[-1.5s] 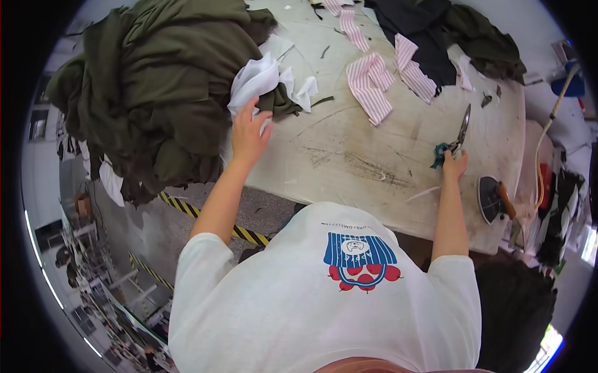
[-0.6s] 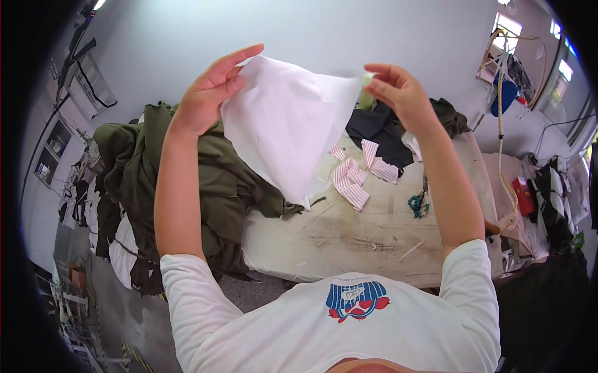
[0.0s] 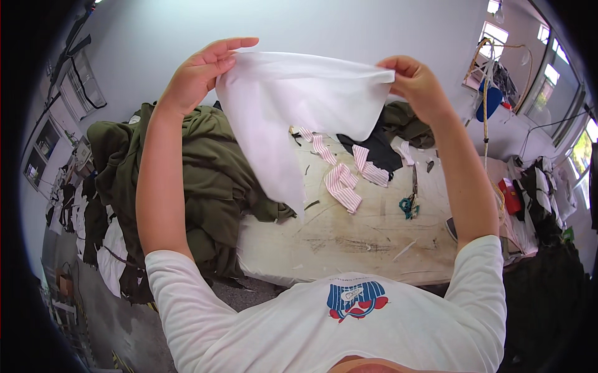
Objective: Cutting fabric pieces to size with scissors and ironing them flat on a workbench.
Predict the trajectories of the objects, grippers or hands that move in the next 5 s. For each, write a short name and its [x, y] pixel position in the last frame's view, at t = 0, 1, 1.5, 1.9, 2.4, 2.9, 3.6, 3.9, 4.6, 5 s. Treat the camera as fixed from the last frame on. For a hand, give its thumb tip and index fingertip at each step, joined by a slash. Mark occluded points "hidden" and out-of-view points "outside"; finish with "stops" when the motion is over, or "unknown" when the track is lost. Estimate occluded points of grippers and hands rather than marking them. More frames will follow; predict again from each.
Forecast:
large thin white fabric piece: [290, 98] [437, 114] [456, 108] [460, 120] [432, 131] [366, 117] [351, 211] [355, 226] stops
left hand: [234, 57]/[254, 42] [369, 125]/[366, 106] [421, 167]/[406, 144] [407, 157]/[397, 149] [334, 133]/[337, 131] [279, 103]/[281, 96] [303, 217]/[307, 210] [310, 234]/[314, 230] [344, 233]/[347, 221] [377, 237]/[380, 221]
right hand: [378, 74]/[372, 68] outside outside unknown

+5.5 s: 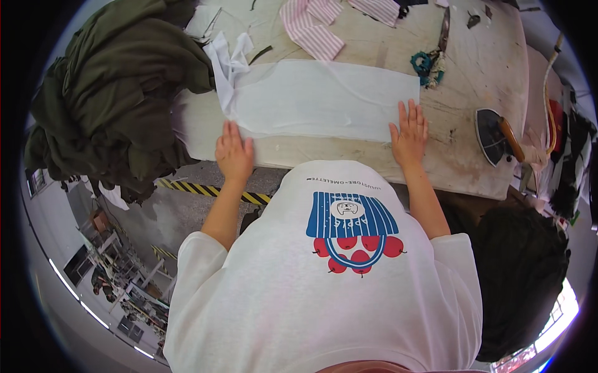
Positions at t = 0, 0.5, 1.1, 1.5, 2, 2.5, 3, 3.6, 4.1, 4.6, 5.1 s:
long pink striped fabric strip: [308, 26] [308, 26] [305, 48] [312, 123] [329, 110] [327, 113] [320, 115] [322, 100] [327, 115] [326, 122] [328, 122]
left hand: [248, 140]/[234, 123] [239, 132]/[236, 119] [243, 94]/[273, 84] [219, 103]/[224, 84] [262, 112]/[256, 104] [250, 113]/[243, 104] [241, 114]/[236, 107] [219, 118]/[221, 112] [240, 115]/[243, 113] [232, 129]/[227, 118] [214, 141]/[205, 132]
right hand: [393, 124]/[402, 103] [365, 84]/[372, 65] [262, 70]/[272, 43] [379, 175]/[378, 153] [413, 123]/[416, 117] [413, 125]/[422, 120] [406, 125]/[413, 125] [419, 129]/[424, 128] [409, 128]/[416, 121] [399, 136]/[407, 127] [395, 135]/[403, 126]

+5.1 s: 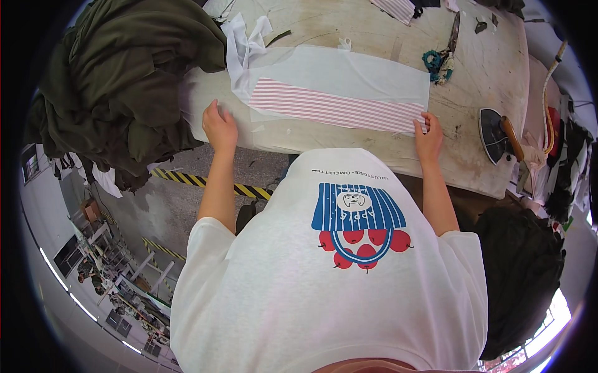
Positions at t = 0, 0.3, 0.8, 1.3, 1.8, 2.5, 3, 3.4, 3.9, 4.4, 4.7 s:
large thin white fabric piece: [336, 82] [336, 82] [341, 81] [340, 83] [337, 84] [337, 84] [335, 83] [396, 59] stops
left hand: [229, 110]/[221, 99] [243, 101]/[237, 100] [240, 88]/[237, 89] [244, 83]/[243, 85] [225, 98]/[224, 101] [235, 111]/[231, 112] [239, 104]/[233, 104] [262, 94]/[260, 79] [299, 99]/[308, 81] [323, 97]/[330, 78] [337, 101]/[340, 77]
right hand: [416, 121]/[424, 114] [419, 123]/[426, 117] [416, 122]/[423, 116] [414, 125]/[420, 119] [415, 124]/[420, 119] [416, 123]/[421, 116] [416, 123]/[422, 116] [415, 124]/[420, 117] [429, 117]/[434, 110] [444, 121]/[453, 110] [454, 125]/[463, 111]

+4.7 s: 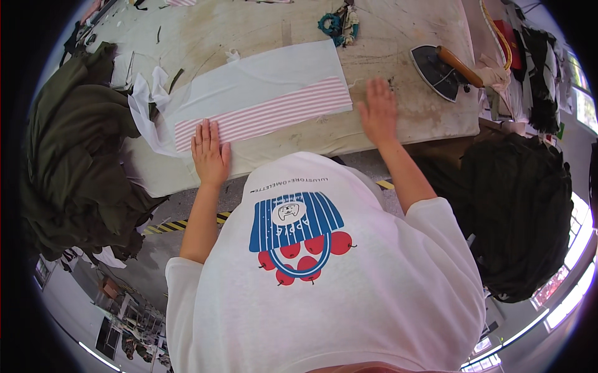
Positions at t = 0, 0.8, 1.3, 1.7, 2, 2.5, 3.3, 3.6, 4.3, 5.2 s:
teal-handled scissors: [346, 11] [378, 56] [327, 161] [315, 146] [296, 139] [279, 124] [284, 121] [284, 111] [289, 107] [304, 112]
left hand: [224, 141]/[214, 120] [251, 132]/[249, 108] [307, 112]/[315, 104] [312, 106]/[322, 101] [303, 100]/[318, 93] [303, 93]/[318, 84] [305, 97]/[317, 90] [303, 89]/[319, 87] [304, 88]/[318, 86] [308, 92]/[323, 88]
right hand: [356, 102]/[357, 82] [390, 67]/[383, 69] [336, 189]/[317, 187] [315, 155]/[303, 161] [288, 143]/[277, 160] [263, 126]/[251, 142] [266, 123]/[256, 141] [264, 113]/[255, 131] [275, 107]/[262, 123] [299, 112]/[287, 127]

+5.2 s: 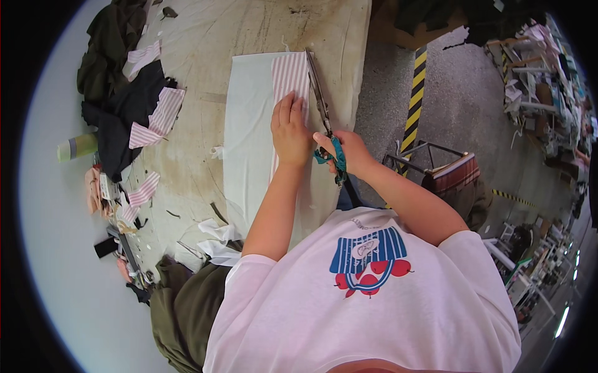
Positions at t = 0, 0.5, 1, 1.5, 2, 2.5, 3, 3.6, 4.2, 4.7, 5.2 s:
teal-handled scissors: [326, 126] [383, 75] [387, 25] [381, 32] [380, 41] [382, 46] [375, 52] [363, 48] [327, 41] [322, 44] [332, 51]
left hand: [299, 117]/[300, 100] [302, 118]/[304, 100] [327, 42]/[318, 39] [321, 57]/[316, 56] [336, 71]/[332, 65] [339, 71]/[335, 64] [341, 79]/[338, 72] [347, 83]/[341, 77] [379, 103]/[351, 105] [386, 104]/[359, 104] unknown
right hand: [316, 135]/[328, 153] [397, 86]/[415, 98] [416, 23]/[428, 23] [409, 26]/[418, 22] [409, 40]/[411, 32] [409, 51]/[411, 43] [402, 59]/[410, 47] [390, 51]/[400, 39] [345, 15]/outside [337, 13]/outside [349, 24]/[326, 10]

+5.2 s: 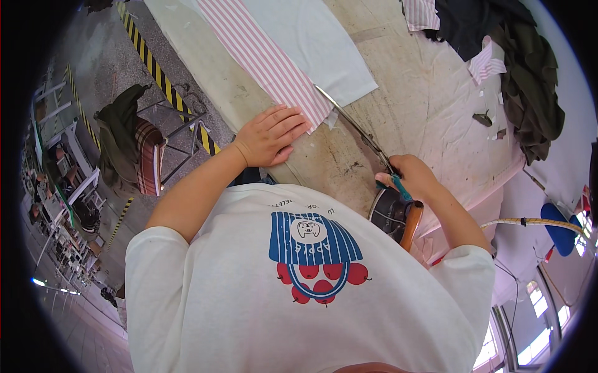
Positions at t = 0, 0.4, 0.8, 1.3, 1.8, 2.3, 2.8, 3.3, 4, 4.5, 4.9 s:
teal-handled scissors: [370, 143] [357, 127] [342, 119] [320, 106] [301, 88] [281, 83] [257, 60] [224, 12] outside outside outside
right hand: [378, 180]/[400, 176] [364, 164]/[388, 162] [346, 154]/[372, 153] [323, 142]/[347, 147] [302, 124]/[324, 131] [275, 110]/[301, 120] [248, 83]/[272, 98] [210, 36]/[231, 50] [196, 16]/[216, 22] outside/[201, 4] outside

